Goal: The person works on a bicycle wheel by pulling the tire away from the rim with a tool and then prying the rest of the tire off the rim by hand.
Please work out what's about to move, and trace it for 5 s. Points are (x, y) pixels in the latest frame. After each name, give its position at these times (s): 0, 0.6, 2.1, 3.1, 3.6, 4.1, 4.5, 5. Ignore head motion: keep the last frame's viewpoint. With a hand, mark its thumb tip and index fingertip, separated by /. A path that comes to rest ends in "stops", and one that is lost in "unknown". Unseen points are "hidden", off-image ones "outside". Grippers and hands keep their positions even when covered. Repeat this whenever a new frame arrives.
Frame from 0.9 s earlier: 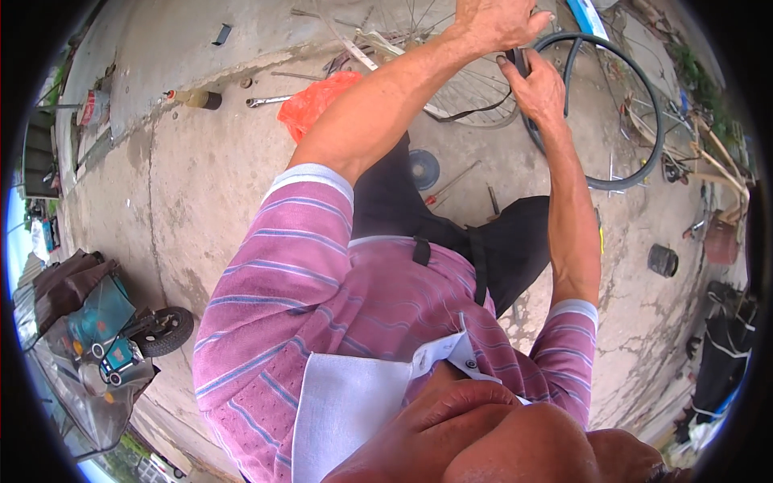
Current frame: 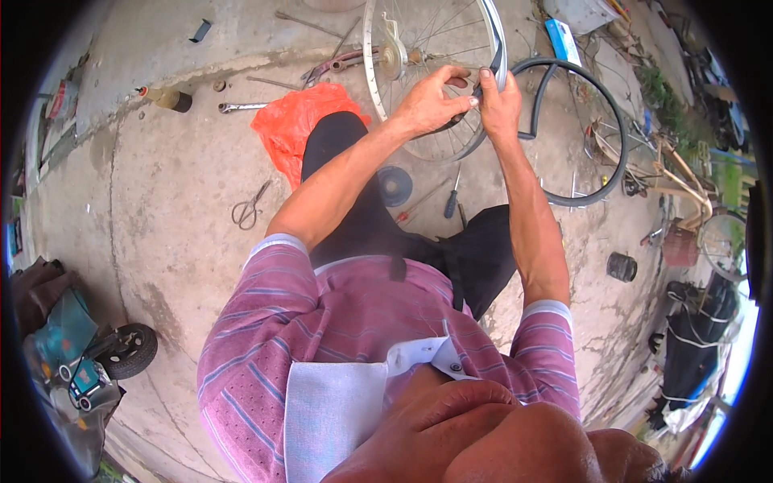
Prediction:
silver spoked bicycle wheel: (435, 63) (440, 70) (445, 80) (445, 120) (419, 128) (467, 106) (463, 126) (456, 132)
thin black rubber rim strip: (452, 121) (308, 22) (236, 106) stops
left hand: (471, 98)/(462, 78) outside (274, 33)/(268, 30) (388, 42)/(386, 60) (386, 52)/(386, 62) (435, 76)/(433, 85) (447, 85)/(446, 98) (454, 98)/(451, 104)
right hand: (479, 68)/(481, 78) (485, 95)/(486, 104) (483, 129)/(486, 135) (495, 76)/(499, 84) (483, 108)/(477, 104) (526, 117)/(509, 113) (515, 97)/(511, 97) (499, 102)/(492, 103)

